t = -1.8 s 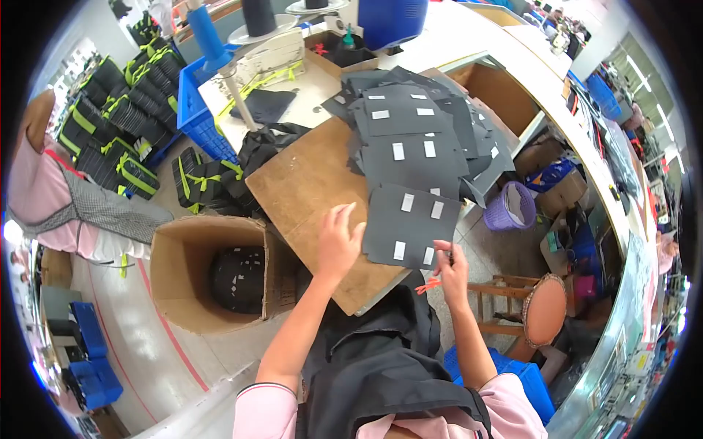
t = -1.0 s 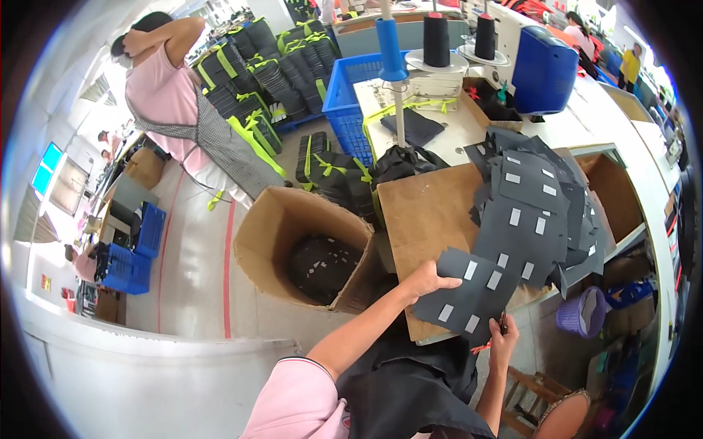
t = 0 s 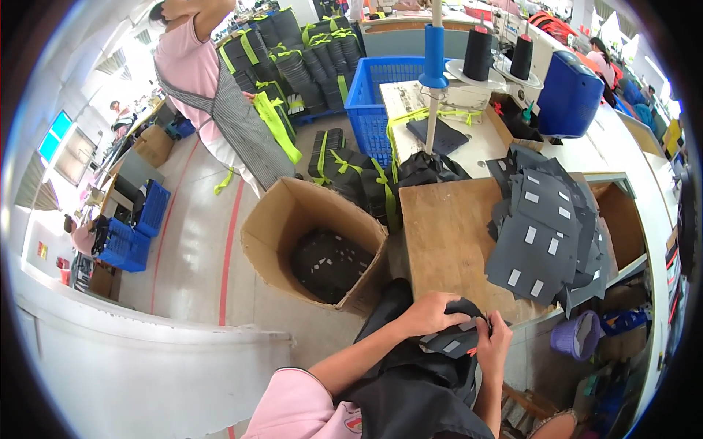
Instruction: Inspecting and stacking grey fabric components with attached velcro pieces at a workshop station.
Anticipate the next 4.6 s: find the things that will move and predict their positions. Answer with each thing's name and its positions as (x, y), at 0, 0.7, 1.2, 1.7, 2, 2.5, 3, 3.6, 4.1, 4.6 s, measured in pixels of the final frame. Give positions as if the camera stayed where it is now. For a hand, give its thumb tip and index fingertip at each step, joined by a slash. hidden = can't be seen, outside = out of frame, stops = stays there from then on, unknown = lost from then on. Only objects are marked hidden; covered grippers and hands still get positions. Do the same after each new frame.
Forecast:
grey fabric panel with four velcro tabs: (455, 331) (447, 339) (451, 338) (453, 344) (448, 336) (449, 339) (449, 339) (452, 351) (446, 347) (446, 349)
thread snips with orange cord: (489, 327) (478, 328) (479, 329) (489, 330) (471, 332) (466, 333) (469, 331) (493, 337) (475, 337) (478, 336)
left hand: (465, 316)/(459, 303) (467, 309)/(466, 311) (469, 306)/(466, 312) (467, 307)/(467, 304) (454, 296)/(452, 299) (455, 300)/(452, 302) (457, 303)/(454, 302) (469, 332)/(466, 312) (457, 307)/(455, 316) (456, 308)/(454, 315)
right hand: (480, 320)/(486, 322) (471, 319)/(475, 323) (474, 326)/(478, 317) (481, 325)/(496, 311) (466, 334)/(477, 319) (464, 338)/(473, 324) (467, 337)/(475, 323) (480, 332)/(489, 338) (470, 341)/(481, 331) (476, 338)/(483, 330)

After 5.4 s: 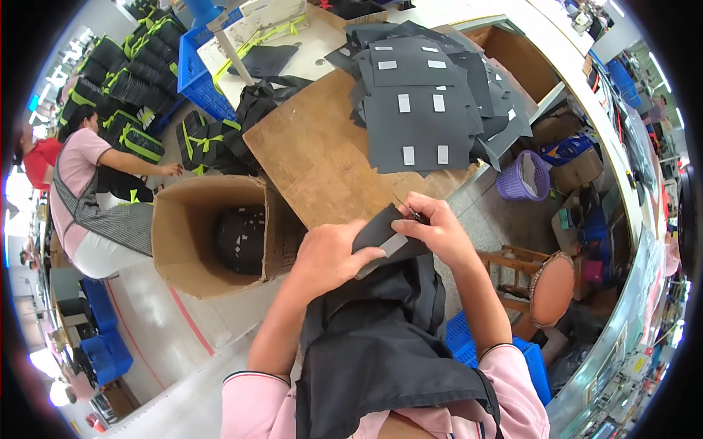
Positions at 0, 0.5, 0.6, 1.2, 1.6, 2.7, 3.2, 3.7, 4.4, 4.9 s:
grey fabric panel with four velcro tabs: (387, 241) (362, 265) (362, 266) (360, 269) (358, 272) (358, 267) (356, 268) (315, 173) (302, 148) (302, 148)
grey fabric panel with four velcro tabs: (422, 128) (422, 128) (422, 128) (422, 128) (422, 128) (422, 128) (422, 128) (418, 129) (425, 135) (387, 222)
thread snips with orange cord: (415, 215) (400, 245) (400, 244) (401, 250) (408, 249) (388, 246) (384, 243) (465, 169) (476, 167) (461, 240)
left hand: (381, 263)/(367, 232) (372, 252)/(366, 227) (371, 252)/(364, 227) (368, 252)/(360, 226) (362, 252)/(358, 226) (358, 244)/(347, 209) (358, 247)/(347, 210) (275, 154)/(230, 135) (344, 158)/(313, 136) (350, 185)/(365, 185)
right hand: (398, 226)/(405, 220) (395, 254)/(400, 233) (397, 248)/(402, 230) (397, 254)/(402, 238) (399, 252)/(407, 227) (388, 253)/(389, 235) (391, 251)/(388, 235) (452, 167)/(465, 154) (465, 164)/(468, 170) (450, 247)/(448, 245)

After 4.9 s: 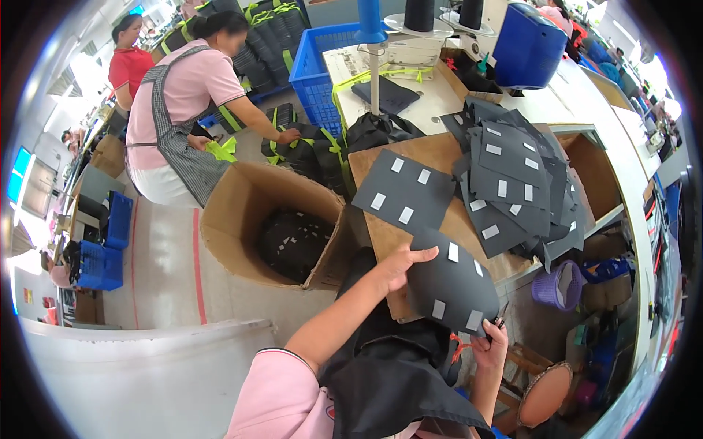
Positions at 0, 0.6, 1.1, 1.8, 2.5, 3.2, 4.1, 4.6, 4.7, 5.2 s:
grey fabric panel with four velcro tabs: (453, 283) (425, 293) (418, 308) (417, 310) (415, 309) (413, 310) (412, 311) (416, 310) (416, 311) (420, 282)
thread snips with orange cord: (499, 319) (478, 296) (461, 289) (464, 292) (460, 283) (441, 299) (464, 292) (444, 299) (447, 303) (450, 322)
left hand: (434, 241)/(442, 245) (421, 274)/(421, 266) (433, 281)/(433, 278) (441, 297)/(436, 294) (428, 269)/(429, 276) (418, 265)/(420, 277) (422, 285)/(420, 281) (419, 285)/(423, 277) (418, 285)/(423, 277) (400, 252)/(401, 242)
right hand: (488, 322)/(487, 320) (472, 289)/(472, 280) (448, 288)/(456, 290) (452, 287)/(453, 294) (447, 281)/(457, 275) (441, 303)/(446, 292) (446, 292)/(457, 284) (443, 305)/(451, 293) (444, 307)/(452, 296) (442, 321)/(441, 328)

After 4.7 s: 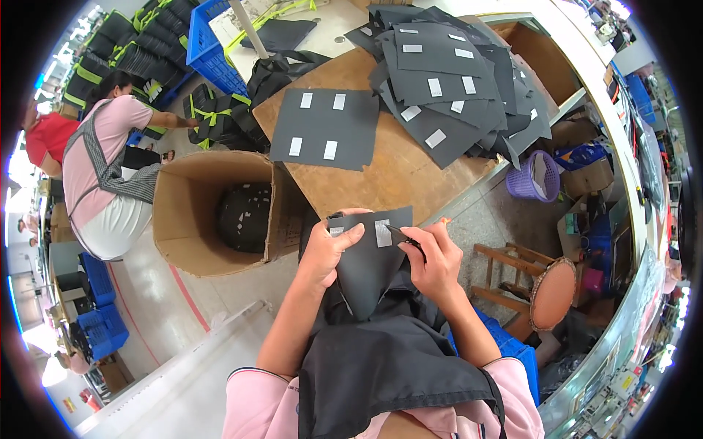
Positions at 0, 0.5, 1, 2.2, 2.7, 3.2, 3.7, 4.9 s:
grey fabric panel with four velcro tabs: (368, 259) (360, 223) (394, 237) (370, 256) (369, 259) (369, 257) (374, 260) (377, 260)
thread snips with orange cord: (404, 237) (418, 256) (433, 218) (403, 242) (424, 234) (416, 228) (404, 238) (403, 233)
left hand: (364, 227)/(368, 214) (332, 196)/(332, 183) (405, 256)/(391, 196) (388, 245)/(382, 226) (376, 242)/(375, 230) (378, 229)/(370, 215) (380, 229)/(370, 218) (381, 229)/(373, 213)
right hand: (403, 242)/(407, 229) (408, 257)/(410, 265) (407, 235)/(414, 225) (402, 249)/(411, 233) (416, 244)/(423, 222) (400, 234)/(407, 223) (409, 250)/(411, 234) (414, 241)/(412, 228)

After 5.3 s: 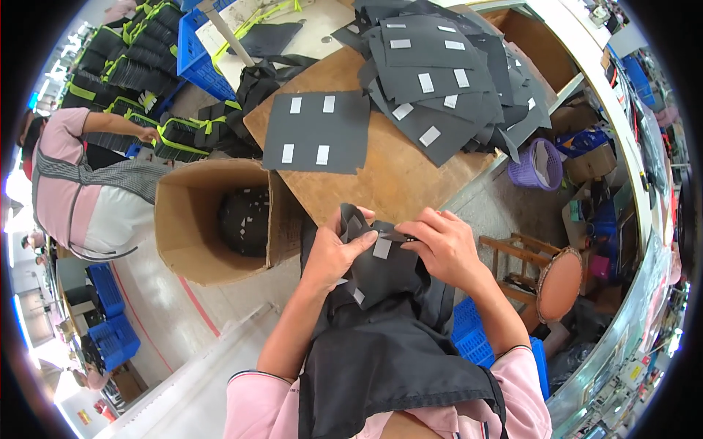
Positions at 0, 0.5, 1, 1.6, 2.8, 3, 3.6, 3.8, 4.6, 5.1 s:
grey fabric panel with four velcro tabs: (377, 262) (320, 137) (316, 130) stops
grey fabric panel with four velcro tabs: (425, 40) (425, 40) (417, 38) (372, 183) (363, 264) (370, 272) (368, 287) (368, 286) (371, 285) (357, 272)
thread snips with orange cord: (400, 236) (465, 178) (432, 70) (421, 223) (449, 227) (424, 247) (406, 245) (408, 242) (424, 229) (408, 239)
left hand: (378, 234)/(370, 217) (283, 124)/(233, 98) (349, 174)/(330, 148) (338, 177)/(360, 170) (382, 232)/(385, 220) (387, 243)/(390, 226) (387, 258)/(391, 237) unknown
right hand: (410, 247)/(406, 231) (449, 174)/(455, 162) (431, 73)/(426, 46) (426, 220)/(415, 209) (441, 221)/(442, 216) (412, 245)/(423, 224) (417, 250)/(418, 233) (420, 254)/(418, 239) (407, 242)/(419, 230) (399, 246)/(402, 226)

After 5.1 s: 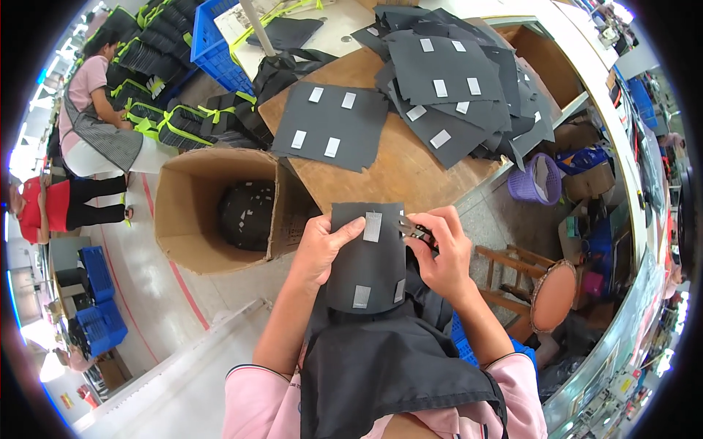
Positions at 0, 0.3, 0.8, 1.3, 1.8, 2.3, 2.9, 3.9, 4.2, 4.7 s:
grey fabric panel with four velcro tabs: (369, 259) (371, 260) (370, 264) (369, 261) (361, 230) (377, 235) (363, 263) (364, 271) (363, 271) (379, 264)
thread snips with orange cord: (418, 232) (406, 227) (399, 226) (395, 226) (426, 256) (421, 224) (402, 239) (408, 248) (422, 240) (424, 230)
left hand: (362, 218)/(368, 217) (369, 224)/(374, 225) (371, 225)/(376, 228) (369, 223)/(375, 222) (340, 204)/(347, 195) (383, 239)/(351, 156) (383, 247)/(378, 221) (382, 261)/(384, 234) (381, 261)/(383, 236) (371, 228)/(369, 226)
right hand: (409, 238)/(415, 218) (409, 236)/(410, 217) (412, 236)/(408, 218) (405, 236)/(404, 221) (425, 241)/(403, 239) (412, 229)/(408, 212) (400, 243)/(403, 225) (404, 253)/(406, 237) (412, 244)/(418, 224) (409, 229)/(412, 226)

